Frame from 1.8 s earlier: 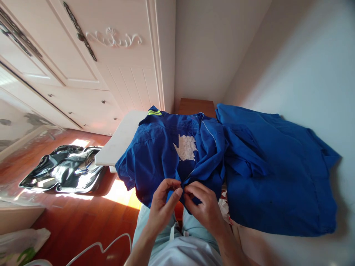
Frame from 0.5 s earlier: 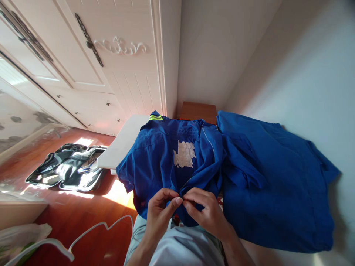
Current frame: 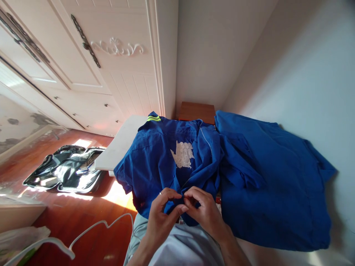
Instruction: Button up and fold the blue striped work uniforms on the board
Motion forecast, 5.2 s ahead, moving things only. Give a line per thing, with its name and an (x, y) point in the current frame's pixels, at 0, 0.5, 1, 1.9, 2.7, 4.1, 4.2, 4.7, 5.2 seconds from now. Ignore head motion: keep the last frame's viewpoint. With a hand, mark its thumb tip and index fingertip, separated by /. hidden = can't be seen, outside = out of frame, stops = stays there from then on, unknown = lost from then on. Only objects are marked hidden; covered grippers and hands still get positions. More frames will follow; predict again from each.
left hand: (185, 205)/(181, 199) (178, 206)/(181, 200) (177, 184)/(172, 183) (182, 179)/(176, 171) (179, 178)/(181, 172) (181, 178)/(188, 175) (181, 178)/(188, 176) (182, 179)/(184, 175) (183, 176)/(180, 177)
right hand: (185, 200)/(184, 203) (181, 201)/(182, 206) (201, 189)/(203, 192) (190, 182)/(193, 183) (187, 182)/(190, 174) (193, 177)/(193, 172) (191, 178)/(192, 171) (187, 178)/(186, 171) (187, 179)/(181, 171)

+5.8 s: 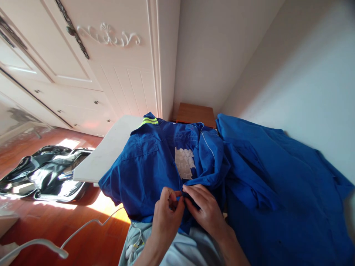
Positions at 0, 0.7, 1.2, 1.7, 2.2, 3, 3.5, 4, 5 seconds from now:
left hand: (181, 197)/(173, 203) (181, 199)/(184, 196) (181, 200)/(184, 194) (183, 198)/(187, 194) (181, 195)/(182, 194) (179, 194)/(179, 193) (181, 192)/(174, 192) (180, 192)/(172, 194) (183, 200)/(173, 190)
right hand: (188, 197)/(181, 185) (190, 200)/(183, 191) (190, 200)/(183, 194) (192, 199)/(184, 197) (189, 197)/(187, 190) (188, 196)/(182, 185) (188, 199)/(187, 187) (188, 200)/(185, 188) (188, 202)/(184, 190)

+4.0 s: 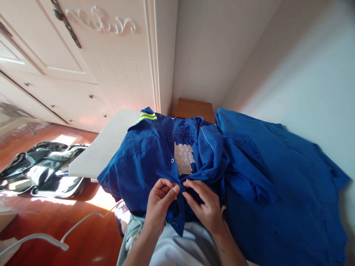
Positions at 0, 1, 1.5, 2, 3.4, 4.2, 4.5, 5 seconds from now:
left hand: (179, 186)/(171, 188) (182, 194)/(171, 185) (182, 195)/(171, 186) (183, 195)/(176, 187) (180, 188)/(183, 187) (184, 195)/(186, 188) (183, 195)/(187, 192) (166, 182)/(169, 178)
right hand: (187, 194)/(184, 182) (188, 196)/(183, 184) (188, 197)/(181, 190) (189, 195)/(186, 195) (189, 190)/(186, 194) (187, 190)/(184, 196) (189, 190)/(187, 197) (209, 186)/(210, 176)

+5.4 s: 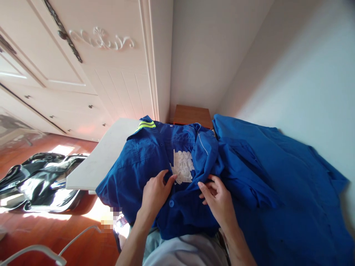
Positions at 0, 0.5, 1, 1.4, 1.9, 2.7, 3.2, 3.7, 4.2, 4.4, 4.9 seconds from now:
left hand: (175, 175)/(170, 172) (168, 177)/(168, 175) (180, 186)/(179, 182) (183, 184)/(182, 181) (183, 183)/(182, 176) (183, 181)/(183, 174) (184, 185)/(187, 174) (179, 184)/(189, 180) (182, 185)/(190, 181) stops
right hand: (200, 183)/(204, 176) (201, 183)/(213, 166) (191, 187)/(201, 168) (192, 189)/(200, 170) (196, 190)/(202, 173) (208, 189)/(213, 174) (191, 185)/(193, 171) (192, 188)/(194, 172) (196, 189)/(191, 179) (195, 190)/(191, 180) (191, 188)/(189, 176)

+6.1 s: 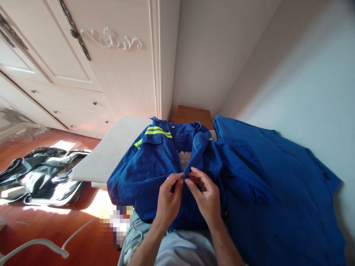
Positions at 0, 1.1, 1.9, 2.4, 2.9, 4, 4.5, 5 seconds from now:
left hand: (183, 179)/(186, 176) (183, 176)/(187, 174) (184, 179)/(182, 173) (181, 177)/(178, 175) (183, 178)/(180, 178) (177, 164)/(184, 156) (176, 162)/(183, 158) (181, 154)/(179, 155)
right hand: (189, 180)/(190, 169) (189, 178)/(193, 166) (190, 177)/(191, 167) (189, 179)/(191, 168) (191, 178)/(191, 169) (200, 184)/(201, 170) (199, 165)/(204, 152) (194, 158)/(208, 147)

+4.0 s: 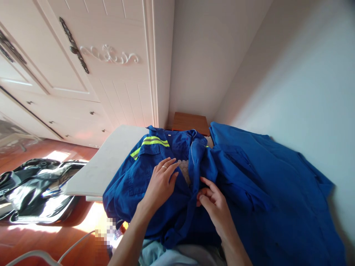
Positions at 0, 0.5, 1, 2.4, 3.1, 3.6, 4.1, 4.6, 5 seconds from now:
blue work jacket with yellow stripes: (183, 185) (182, 185) (179, 180) (178, 180) (175, 180) (173, 180) stops
left hand: (174, 174)/(181, 165) (173, 171)/(180, 167) (178, 163)/(177, 163) (169, 161)/(179, 154) (178, 166)/(175, 160) (176, 166)/(176, 160) (172, 164)/(176, 161) (176, 163)/(177, 162) (176, 162)/(178, 161)
right hand: (198, 193)/(199, 178) (196, 174)/(200, 160) (191, 167)/(204, 155) (192, 161)/(198, 158) (180, 166)/(183, 154) (177, 166)/(181, 157) (179, 168)/(184, 158) (180, 169)/(183, 158) (181, 165)/(183, 157)

